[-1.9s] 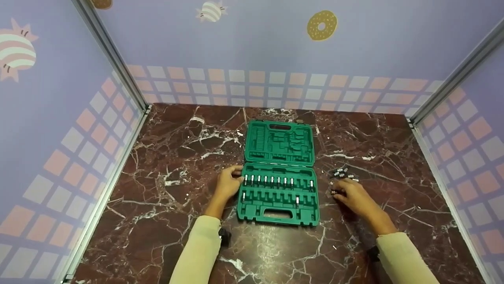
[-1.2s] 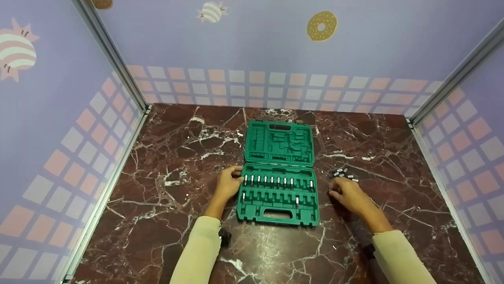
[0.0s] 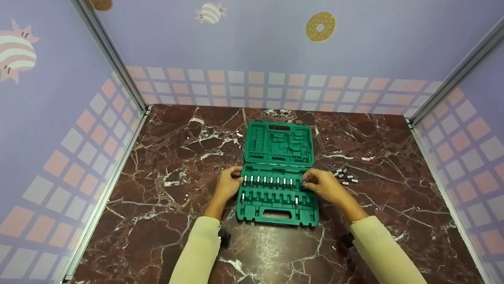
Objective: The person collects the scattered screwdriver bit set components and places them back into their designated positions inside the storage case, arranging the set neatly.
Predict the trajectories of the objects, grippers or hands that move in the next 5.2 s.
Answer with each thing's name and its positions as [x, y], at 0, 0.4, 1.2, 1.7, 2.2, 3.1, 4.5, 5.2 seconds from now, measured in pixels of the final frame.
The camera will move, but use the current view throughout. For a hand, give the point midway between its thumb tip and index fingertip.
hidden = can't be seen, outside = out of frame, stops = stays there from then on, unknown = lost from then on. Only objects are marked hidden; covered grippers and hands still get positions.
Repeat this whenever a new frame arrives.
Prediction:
right hand: [300, 179] [295, 179] [294, 177] [294, 178] [294, 176] [319, 170] [341, 181] [334, 178]

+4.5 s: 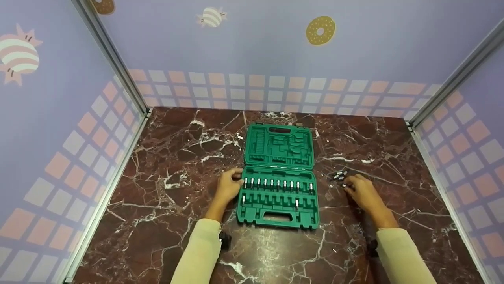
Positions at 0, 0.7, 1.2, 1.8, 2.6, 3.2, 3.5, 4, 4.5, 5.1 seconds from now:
chrome socket screwdriver bit: [345, 185] [339, 185] [324, 182] [312, 184] [304, 185] stops
right hand: [342, 183] [335, 181] [320, 180] [308, 182] [301, 182] [301, 179] [300, 178] [300, 179] [306, 179] [326, 174]

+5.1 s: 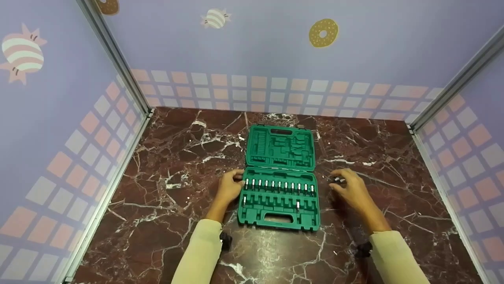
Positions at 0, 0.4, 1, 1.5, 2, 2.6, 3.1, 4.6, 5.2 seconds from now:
chrome socket screwdriver bit: [355, 185] [355, 185] [355, 185] [356, 185] [357, 186] [350, 183] [332, 182] [260, 194] [252, 197]
right hand: [327, 176] [342, 177] [351, 180] [352, 182] [353, 183] [346, 180] [326, 180] [256, 192] [248, 194]

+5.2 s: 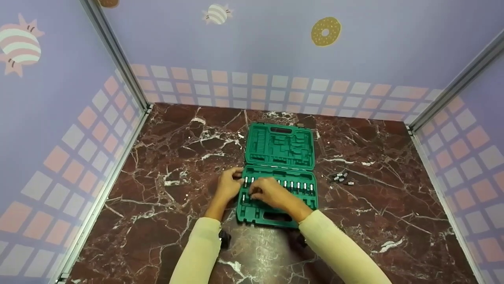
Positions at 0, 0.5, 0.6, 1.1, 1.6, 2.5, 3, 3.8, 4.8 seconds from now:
right hand: [247, 192] [247, 190] [247, 190] [247, 189] [247, 189] [270, 178] [302, 173] [341, 175] [345, 179]

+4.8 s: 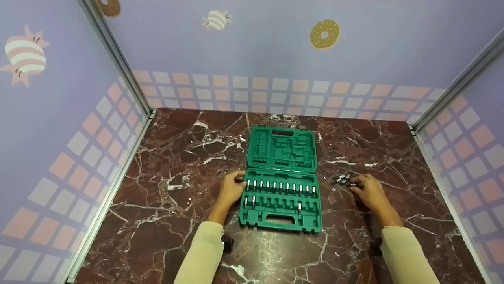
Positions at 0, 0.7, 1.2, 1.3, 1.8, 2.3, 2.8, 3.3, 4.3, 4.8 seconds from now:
chrome socket screwdriver bit: [353, 185] [354, 185] [347, 184] [344, 184] [329, 183] [307, 186] [285, 189] [266, 196] [261, 198] [261, 198]
right hand: [348, 181] [349, 182] [342, 181] [340, 181] [323, 181] [302, 184] [280, 187] [261, 194] [256, 195] [257, 196]

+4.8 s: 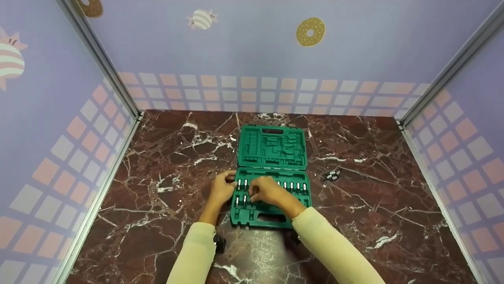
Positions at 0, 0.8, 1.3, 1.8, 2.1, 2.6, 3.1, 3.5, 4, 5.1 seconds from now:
right hand: [248, 195] [248, 193] [248, 194] [256, 189] [267, 186] [285, 179] [311, 171] [326, 168] [335, 168] [337, 169]

